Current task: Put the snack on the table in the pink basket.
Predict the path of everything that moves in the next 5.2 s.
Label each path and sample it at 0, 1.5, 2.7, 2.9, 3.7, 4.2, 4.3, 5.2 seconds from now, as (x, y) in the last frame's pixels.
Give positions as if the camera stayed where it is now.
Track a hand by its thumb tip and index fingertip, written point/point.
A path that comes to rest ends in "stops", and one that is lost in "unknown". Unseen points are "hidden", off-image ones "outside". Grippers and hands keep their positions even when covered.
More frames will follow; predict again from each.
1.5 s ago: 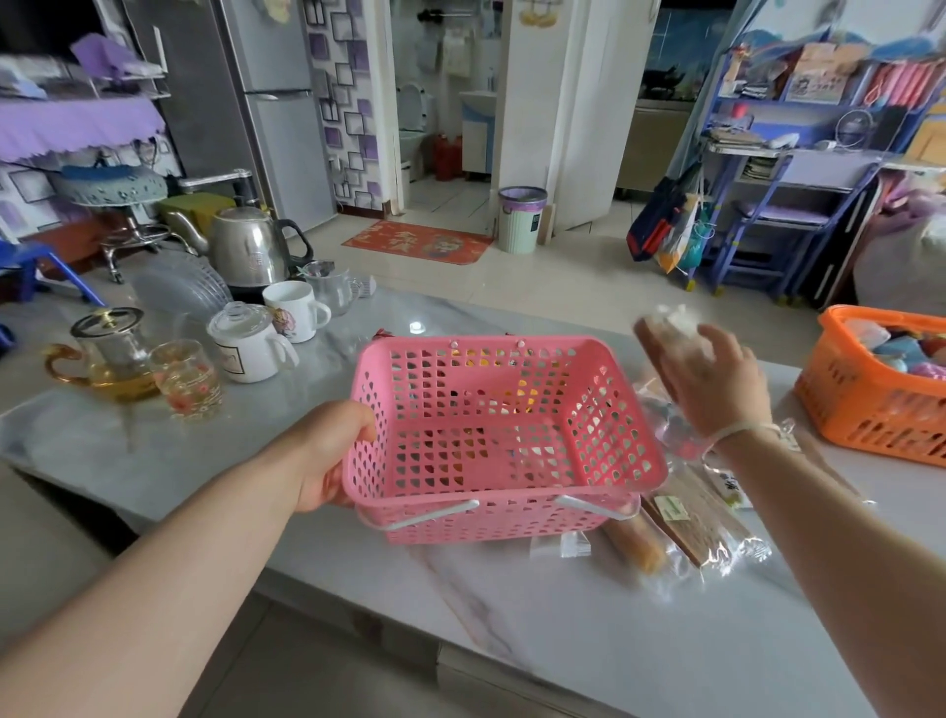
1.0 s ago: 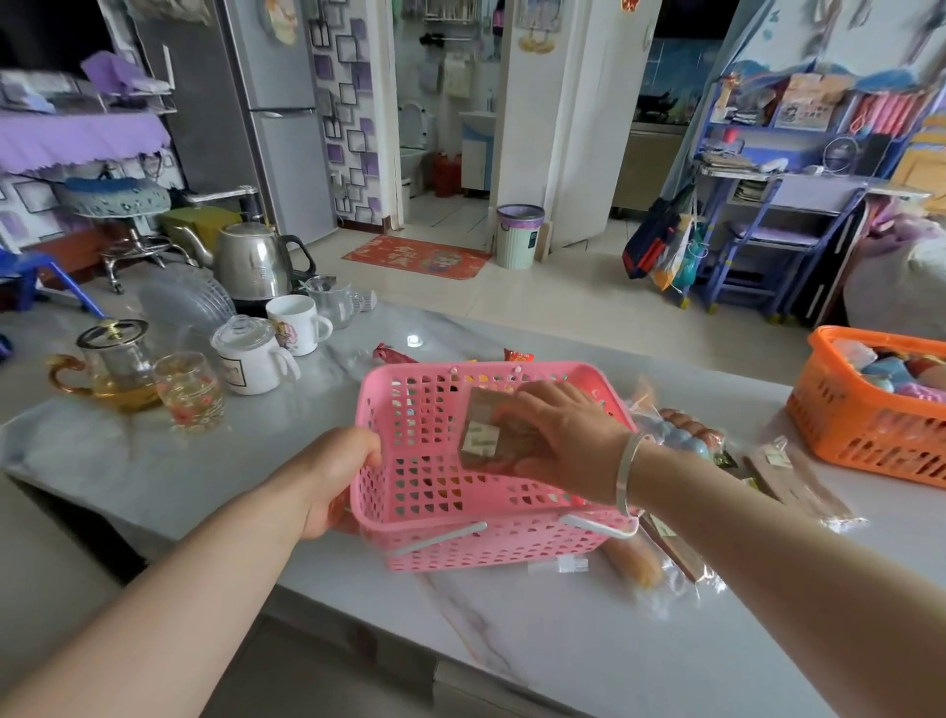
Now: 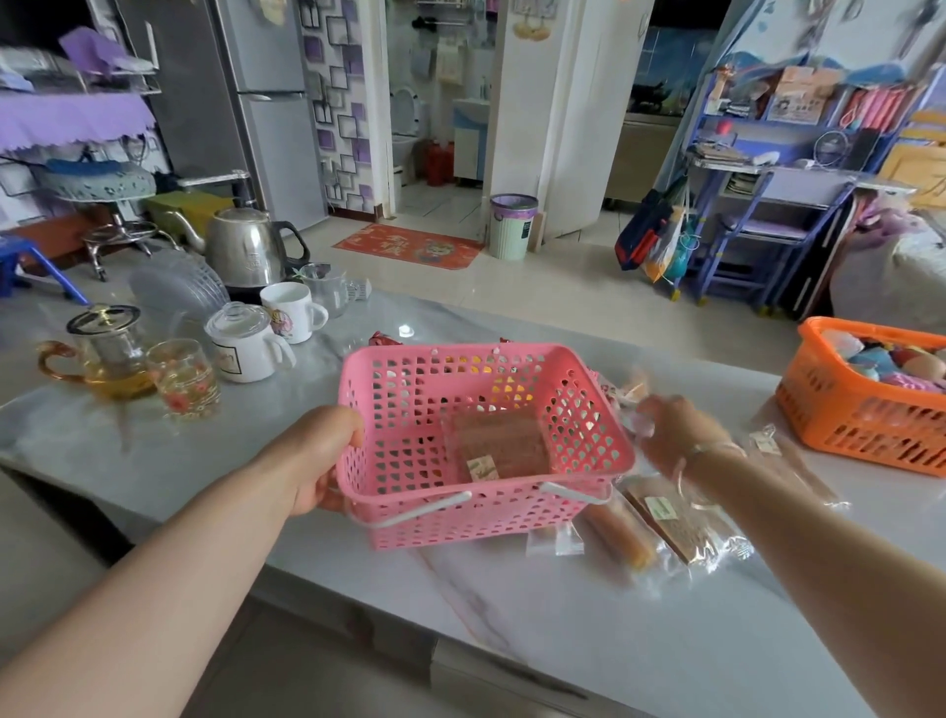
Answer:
pink plastic basket: (480, 441) (544, 468) (634, 445) (628, 442) (633, 439) (609, 437) (597, 436) (542, 443)
brown bread slice in clear wrapper: (683, 521) (540, 471) (664, 448) (666, 444) (668, 441) (649, 436) (639, 439) (580, 439)
brown bread slice in clear wrapper: (791, 466) (791, 466) (791, 466) (791, 466) (804, 411) (738, 343) (695, 386) (590, 408)
left hand: (357, 448)/(387, 442) (432, 438)/(452, 454) (535, 382)/(550, 416) (537, 384)/(551, 412) (535, 384)/(552, 407) (509, 379)/(520, 405) (501, 377)/(517, 405) (439, 393)/(462, 415)
right hand: (641, 436)/(631, 407) (536, 512)/(515, 429) (760, 376)/(766, 336) (759, 444)/(789, 405) (780, 438)/(783, 414) (722, 390)/(700, 342) (673, 419)/(658, 380) (595, 378)/(595, 345)

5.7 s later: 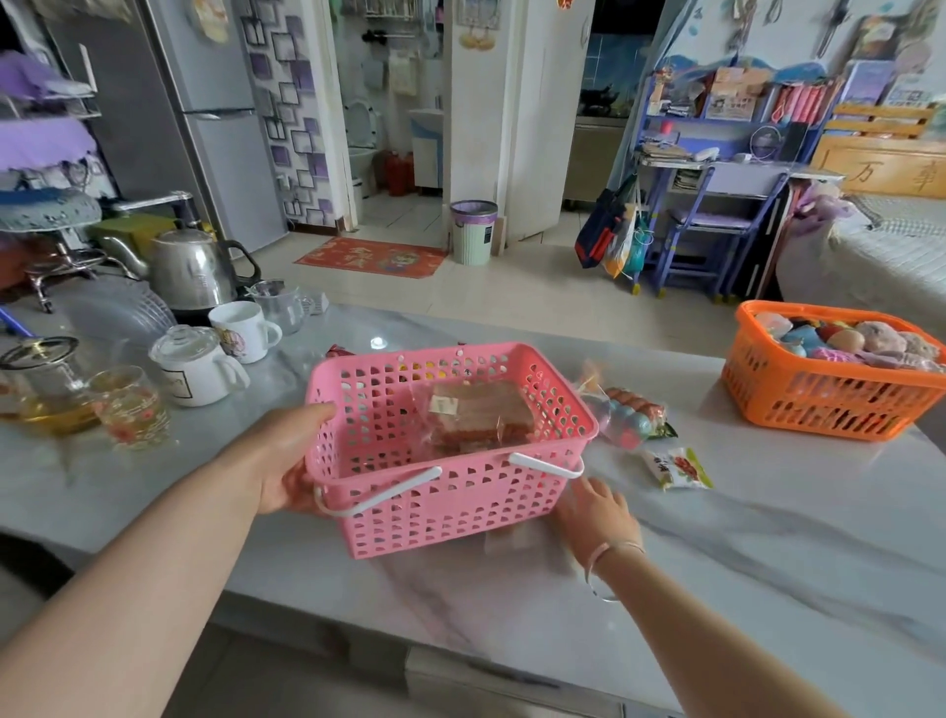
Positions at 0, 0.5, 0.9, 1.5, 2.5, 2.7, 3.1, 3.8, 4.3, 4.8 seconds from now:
pink plastic basket: (446, 444) (454, 446) (467, 453) (464, 449) (409, 412) (401, 416) (407, 440) (392, 444) (355, 419) (328, 414)
brown bread slice in clear wrapper: (479, 438) (487, 437) (499, 448) hidden hidden hidden hidden hidden hidden hidden
brown bread slice in clear wrapper: (476, 410) (484, 410) (497, 419) (505, 411) (437, 381) (429, 385) (436, 407) (426, 404) (381, 376) (350, 373)
golden pastry roll in clear wrapper: (601, 486) (615, 431) (591, 332) (512, 450) hidden hidden hidden hidden hidden hidden
golden pastry roll in frosted wrapper: hidden hidden hidden hidden (496, 484) (539, 436) (509, 342) (416, 450) (399, 405) (370, 402)
long white snack packet: hidden hidden hidden hidden (449, 518) (449, 518) (449, 518) (449, 518) (449, 518) (455, 451)
left hand: (336, 415)/(353, 440) (341, 412)/(357, 439) (363, 421)/(379, 446) (352, 414)/(375, 441) (301, 393)/(323, 409) (286, 392)/(309, 412) (310, 412)/(322, 438) (280, 424)/(303, 447) (245, 407)/(274, 422) (208, 402)/(240, 414)
right hand: (552, 494)/(556, 479) (599, 441)/(615, 429) (596, 353)/(599, 310) (482, 437)/(538, 478) (506, 492)/(503, 478) (531, 439)/(541, 464) (541, 378)/(534, 327) (430, 452)/(421, 441) (471, 371)/(473, 343) (435, 500)/(456, 450)

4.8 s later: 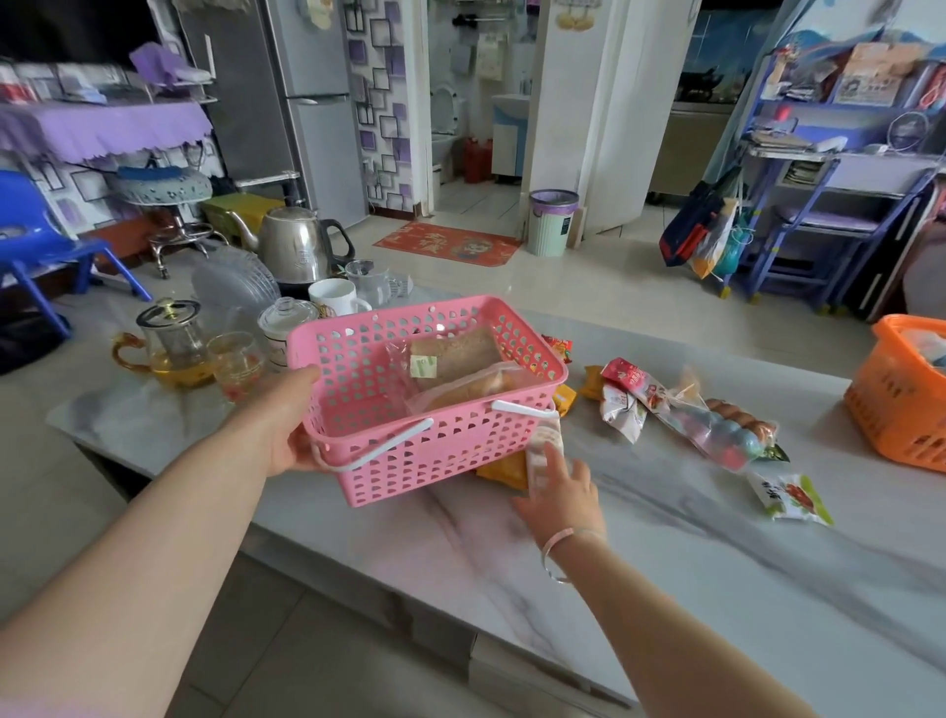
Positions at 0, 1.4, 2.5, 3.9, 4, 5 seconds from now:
pink plastic basket: (424, 397) (525, 499) (347, 383) (296, 443) (296, 449) (308, 449)
brown bread slice in clear wrapper: (451, 358) (555, 466) (370, 340) (330, 400) (333, 407) hidden
golden pastry roll in frosted wrapper: (466, 389) hidden (393, 381) (344, 459) (341, 465) (351, 459)
long white snack packet: (544, 449) (533, 515) (374, 364) (330, 433) (327, 441) (337, 431)
long white snack packet with biscuit picture: hidden hidden hidden (328, 336) (297, 363) (326, 405)
left hand: (318, 374)/(345, 388) (405, 440)/(426, 478) (218, 365)/(250, 377) (150, 421)/(182, 443) (155, 423)/(186, 444) (176, 429)/(200, 448)
right hand: (518, 496)/(541, 448) (573, 542)/(557, 523) (483, 389)/(466, 395) (387, 343)/(344, 313) (378, 360)/(318, 335) (480, 425)/(481, 398)

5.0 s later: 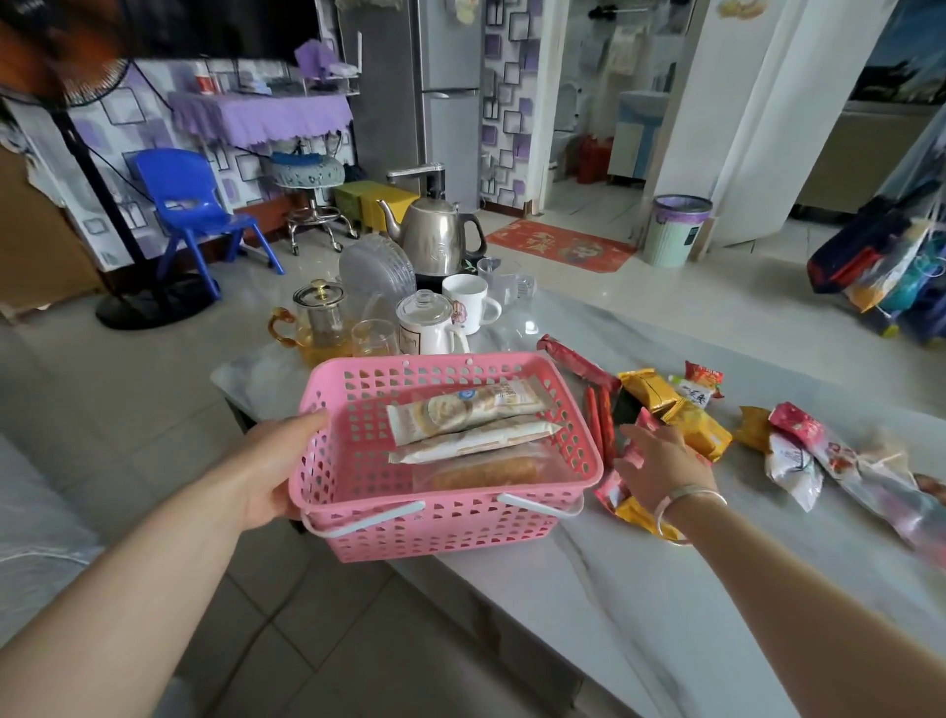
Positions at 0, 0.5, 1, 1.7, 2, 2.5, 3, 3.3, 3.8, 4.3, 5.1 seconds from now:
pink plastic basket: (443, 453) (450, 453) (457, 466) (525, 501) (572, 521) (636, 543) (712, 524) (714, 518) (721, 519) (778, 554) (725, 544)
golden pastry roll in frosted wrapper: (485, 472) (492, 471) (500, 483) (574, 526) (623, 555) (690, 586) (764, 560) (764, 557) (770, 558) (842, 593) (835, 574)
long white snack packet: (475, 440) (482, 441) (491, 451) (567, 485) (610, 511) (654, 531) (757, 515) (754, 511) (759, 512) (826, 539) (813, 528)
long white snack packet with biscuit picture: (466, 410) (473, 410) (481, 419) (558, 447) (605, 467) (648, 489) (715, 474) (717, 470) (721, 470) (769, 490) (734, 484)
yellow snack packet: (646, 517) (644, 502) (669, 513) (818, 480) (845, 453) (766, 475) (873, 482) (863, 474) (874, 474) outside (918, 498)
packs of small sausages and pastel candy balls: (913, 506) (913, 506) (913, 506) (913, 506) (913, 506) (913, 506) (906, 507) (901, 507) (918, 514) outside (606, 522)
left hand: (329, 413)/(346, 435) (340, 415)/(357, 438) (345, 423)/(361, 448) (399, 438)/(417, 466) (444, 449)/(464, 480) (513, 460)/(529, 496) (597, 451)/(604, 487) (599, 445)/(608, 479) (600, 443)/(609, 477) (629, 451)/(649, 506) (588, 462)/(605, 513)
right hand: (619, 456)/(620, 426) (637, 481)/(683, 468) (651, 502)/(667, 487) (778, 450)/(790, 421) (761, 419)/(787, 382) (697, 456)/(710, 402) (938, 493)/outside (893, 559)/(931, 480) outside outside (630, 515)/(611, 489)

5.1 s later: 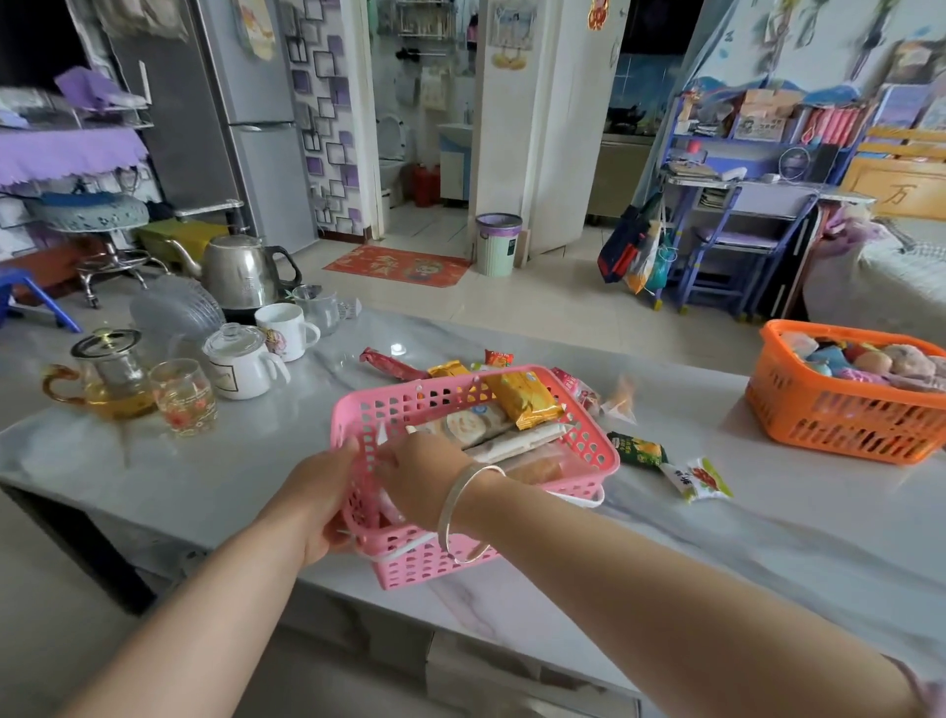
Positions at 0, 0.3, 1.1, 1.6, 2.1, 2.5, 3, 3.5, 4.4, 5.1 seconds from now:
pink plastic basket: (470, 471) (467, 454) (466, 445) (478, 437) (474, 442) (441, 463) (350, 457) (302, 440) (305, 430) (314, 451)
golden pastry roll in frosted wrapper: (535, 469) (544, 445) (501, 458) (513, 455) (517, 456) (499, 479) (407, 465) (366, 431) (341, 434) (356, 445)
long white snack packet: (520, 443) (533, 419) (489, 430) (500, 426) (500, 426) (493, 442) (398, 435) (357, 408) (330, 413) (336, 430)
long white snack packet with biscuit picture: (470, 426) (490, 400) (459, 409) (469, 404) (470, 402) (433, 423) (343, 426) (297, 409) (288, 407) (309, 413)
yellow snack packet: (525, 398) (519, 381) (520, 383) (530, 379) (531, 373) (496, 392) (402, 384) (349, 370) (339, 364) (348, 367)
packs of small sausages and pastel candy balls: (389, 481) (374, 476) (376, 457) (388, 451) (378, 461) (313, 508) (247, 494) (193, 482) (192, 468) (217, 489)
small pastry in clear wrapper: (621, 400) (621, 400) (621, 400) (625, 389) (532, 288) (327, 411) (237, 430) (209, 474) (232, 459) (255, 477)
long red snack packet: (392, 366) (392, 366) (392, 366) (392, 366) (392, 366) (392, 366) (392, 366) (395, 363) (401, 359) (298, 337)
left hand: (361, 436)/(384, 473) (358, 421)/(385, 461) (368, 399)/(387, 427) (379, 395)/(398, 424) (366, 396)/(385, 428) (303, 426)/(332, 459) (216, 434)/(239, 461) (174, 430)/(203, 453) (176, 422)/(199, 441) (191, 438)/(224, 465)
right hand: (384, 464)/(380, 452) (418, 407)/(383, 401) (607, 430)/(615, 386) (623, 417)/(615, 396) (530, 338)/(528, 307) (322, 493)/(323, 440) (212, 521)/(216, 466) (206, 461)/(221, 476) (396, 377)/(393, 352) (329, 354)/(303, 343)

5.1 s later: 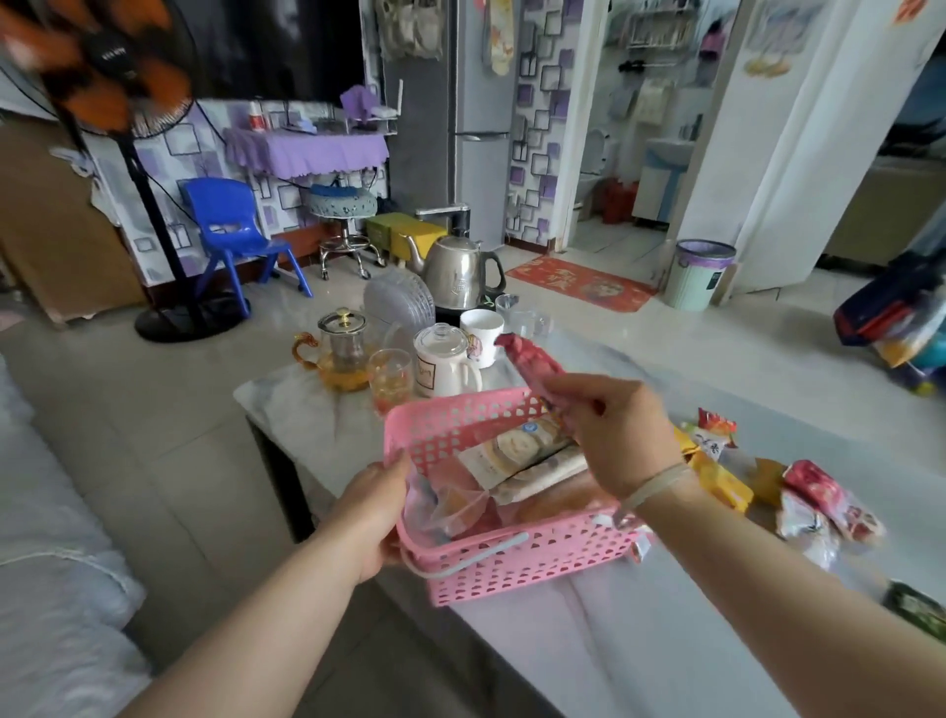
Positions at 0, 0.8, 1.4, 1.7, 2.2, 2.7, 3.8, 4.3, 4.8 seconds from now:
pink plastic basket: (514, 491) (531, 500) (488, 473) (492, 472) (563, 517) (584, 535) (540, 491) (563, 513) (661, 584)
golden pastry roll in frosted wrapper: (562, 500) (604, 511) (539, 479) (545, 478) (656, 529) (660, 558) (601, 506) (637, 533) (777, 628)
long white snack packet: (542, 475) (594, 473) (532, 456) (538, 455) (649, 484) (655, 514) (599, 480) (628, 502) (768, 570)
long white snack packet with biscuit picture: (517, 447) (527, 458) (482, 440) (486, 439) (578, 457) (605, 485) (590, 434) (619, 452) (727, 516)
yellow snack packet: (562, 405) (585, 419) (540, 393) (545, 392) (623, 432) (619, 471) (533, 468) (557, 487) (664, 510)
packs of small sausages and pastel candy balls: (421, 506) (404, 502) (391, 500) (397, 498) (449, 539) (459, 538) (439, 503) (453, 525) (516, 594)
long red snack packet: (532, 366) (450, 467) (418, 465) (423, 465) (476, 494) (480, 509) (462, 490) (479, 510) hidden
long pink snack packet: (640, 545) (640, 545) (666, 488) (667, 487) (499, 411) (507, 494) (480, 467) (498, 484) hidden
small red snack packet: (709, 521) (709, 521) (709, 521) (709, 521) (709, 521) hidden (688, 517) (757, 490) (530, 498)
left hand: (406, 442)/(427, 477) (409, 468)/(427, 494) (376, 439)/(394, 462) (379, 436)/(390, 459) (427, 468)/(447, 501) (444, 474)/(463, 508) (433, 440)/(443, 465) (446, 454)/(456, 480) (504, 490)/(522, 528)
right hand: (566, 395)/(540, 376) (441, 517)/(441, 513) (622, 519)/(623, 477) (668, 547)/(668, 491) (537, 502)/(502, 422) (466, 550)/(489, 540) (678, 522)/(682, 489) (758, 496)/(752, 463) (535, 530)/(506, 473)

